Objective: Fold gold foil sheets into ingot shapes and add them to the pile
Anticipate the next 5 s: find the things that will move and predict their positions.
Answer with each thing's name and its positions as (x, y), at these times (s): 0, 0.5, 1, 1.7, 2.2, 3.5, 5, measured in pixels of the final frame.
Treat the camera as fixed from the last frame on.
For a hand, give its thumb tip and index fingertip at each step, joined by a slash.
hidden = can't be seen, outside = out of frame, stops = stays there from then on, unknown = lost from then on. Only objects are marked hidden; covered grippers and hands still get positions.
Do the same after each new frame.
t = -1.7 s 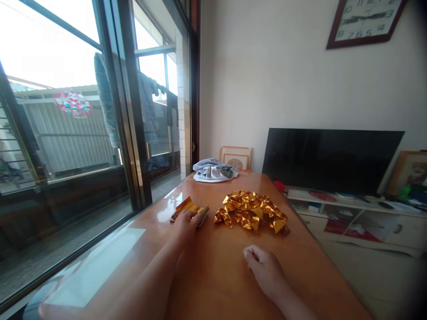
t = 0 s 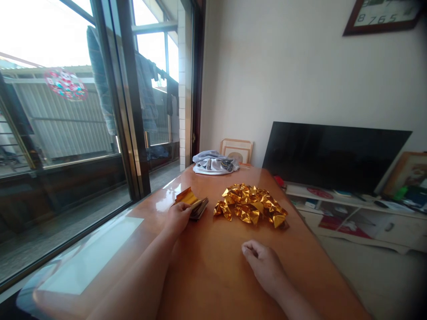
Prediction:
gold foil sheet with white back: (189, 199) (196, 194) (223, 210) (235, 236) (233, 239) (241, 245) (237, 242)
left hand: (192, 209)/(193, 211) (193, 202)/(192, 203) (212, 202)/(208, 204) (222, 213)/(218, 217) (217, 218)/(217, 219) (230, 268)/(235, 267) (226, 259)/(223, 266)
right hand: (245, 248)/(245, 257) (245, 248)/(245, 257) (251, 237)/(252, 226) (246, 239)/(250, 249) (247, 244)/(244, 234) (253, 249)/(252, 257) (252, 257)/(258, 265)

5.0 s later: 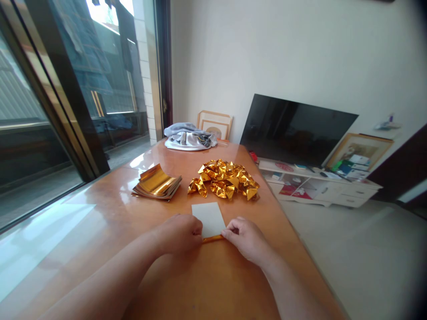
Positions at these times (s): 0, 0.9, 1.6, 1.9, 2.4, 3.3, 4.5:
left hand: (197, 238)/(194, 245) (199, 238)/(192, 243) (199, 238)/(192, 242) (198, 239)/(194, 240) (205, 241)/(215, 249) (199, 240)/(214, 246) (190, 240)/(210, 242)
right hand: (223, 232)/(229, 238) (223, 232)/(230, 237) (224, 230)/(230, 236) (224, 231)/(230, 236) (226, 230)/(229, 233) (220, 232)/(226, 232) (209, 260)/(209, 243)

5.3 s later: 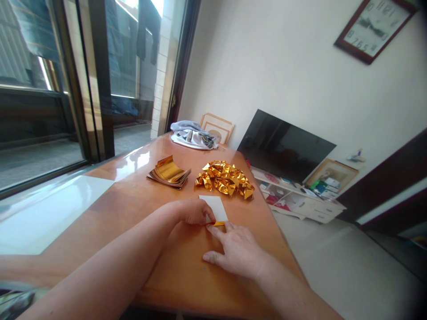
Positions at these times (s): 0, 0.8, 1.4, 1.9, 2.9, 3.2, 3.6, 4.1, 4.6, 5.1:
gold foil sheet with white back: (216, 210) (215, 209) (229, 200) (219, 194) (224, 212) (223, 213) (223, 213) (225, 212) stops
left hand: (202, 224)/(215, 226) (200, 222)/(213, 224) (210, 192)/(206, 193) (217, 201)/(216, 199) (209, 221)/(213, 223) (209, 220)/(212, 223) (208, 222)/(211, 223) (215, 225)/(225, 230) (218, 229)/(224, 234) (223, 230)/(223, 233)
right hand: (205, 257)/(209, 227) (233, 221)/(231, 222) (235, 213)/(235, 215) (229, 214)/(226, 215) (233, 226)/(231, 229) (233, 226)/(232, 229) (233, 227)/(233, 229) (233, 228)/(233, 226) (238, 227)/(234, 224) (225, 244)/(232, 226)

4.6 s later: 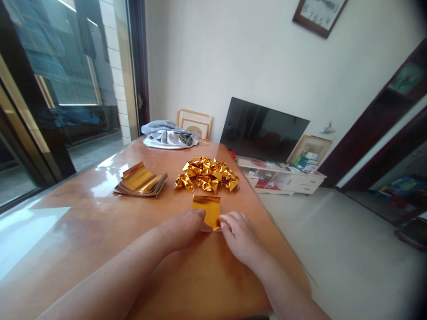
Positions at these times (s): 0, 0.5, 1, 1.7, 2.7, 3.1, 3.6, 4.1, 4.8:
left hand: (202, 232)/(210, 236) (206, 233)/(208, 235) (213, 244)/(214, 239) (206, 250)/(206, 233) (206, 249)/(209, 234) (206, 250)/(201, 231) (205, 252)/(196, 228) (205, 251)/(195, 228) (204, 230)/(198, 226)
right hand: (223, 225)/(218, 222) (209, 248)/(217, 225) (213, 247)/(218, 227) (211, 251)/(218, 228) (211, 246)/(211, 228) (217, 245)/(215, 229) (223, 241)/(218, 231) (227, 223)/(224, 228) (220, 236)/(220, 240)

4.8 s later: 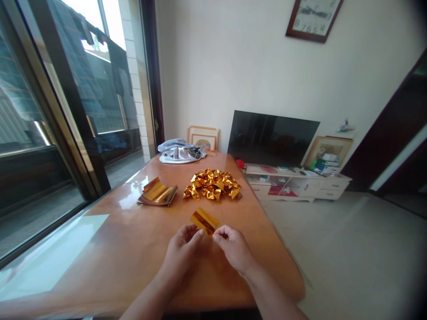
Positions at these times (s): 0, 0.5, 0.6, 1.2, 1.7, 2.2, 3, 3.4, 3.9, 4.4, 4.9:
gold foil sheet with white back: (205, 222) (213, 223) (212, 230) (213, 233) (214, 235) (213, 235) (212, 235) (212, 236) (213, 234) stops
left hand: (202, 231)/(199, 228) (198, 234)/(201, 232) (201, 240)/(204, 237) (212, 250)/(214, 253) (205, 249)/(204, 256) (203, 243)/(199, 250) (203, 242)/(197, 248) (201, 243)/(196, 248) (200, 243)/(200, 242) (215, 251)/(215, 253) (211, 256)/(217, 255)
right hand: (215, 236)/(216, 240) (226, 227)/(223, 223) (229, 223)/(225, 221) (227, 252)/(223, 245) (227, 252)/(226, 256) (228, 245)/(230, 252) (226, 243)/(230, 249) (226, 243)/(230, 250) (226, 244)/(230, 249) (227, 242)/(230, 247) (230, 241)/(230, 248)

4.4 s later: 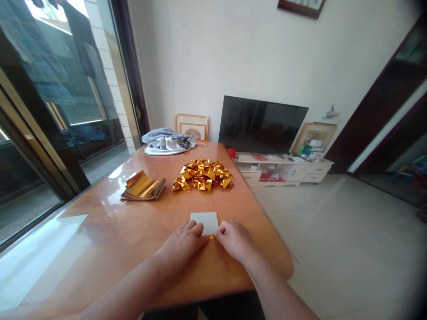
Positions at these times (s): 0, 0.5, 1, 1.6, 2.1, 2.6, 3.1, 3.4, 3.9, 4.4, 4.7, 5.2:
left hand: (206, 243)/(207, 244) (202, 249)/(208, 246) (206, 251)/(211, 244) (205, 252)/(210, 243) (204, 254)/(208, 247) (205, 253)/(207, 248) (209, 250)/(214, 239) (210, 255)/(209, 242) (199, 256)/(201, 241) (187, 254)/(192, 241) (188, 252)/(190, 245) (190, 248)/(192, 245)
right hand: (219, 232)/(222, 237) (222, 231)/(222, 238) (221, 233)/(222, 237) (205, 249)/(210, 231) (206, 253)/(216, 231) (209, 256)/(216, 230) (213, 250)/(216, 232) (213, 252)/(216, 232) (214, 252)/(217, 232) (213, 253)/(216, 233) (214, 251)/(215, 233) (223, 235)/(218, 225)

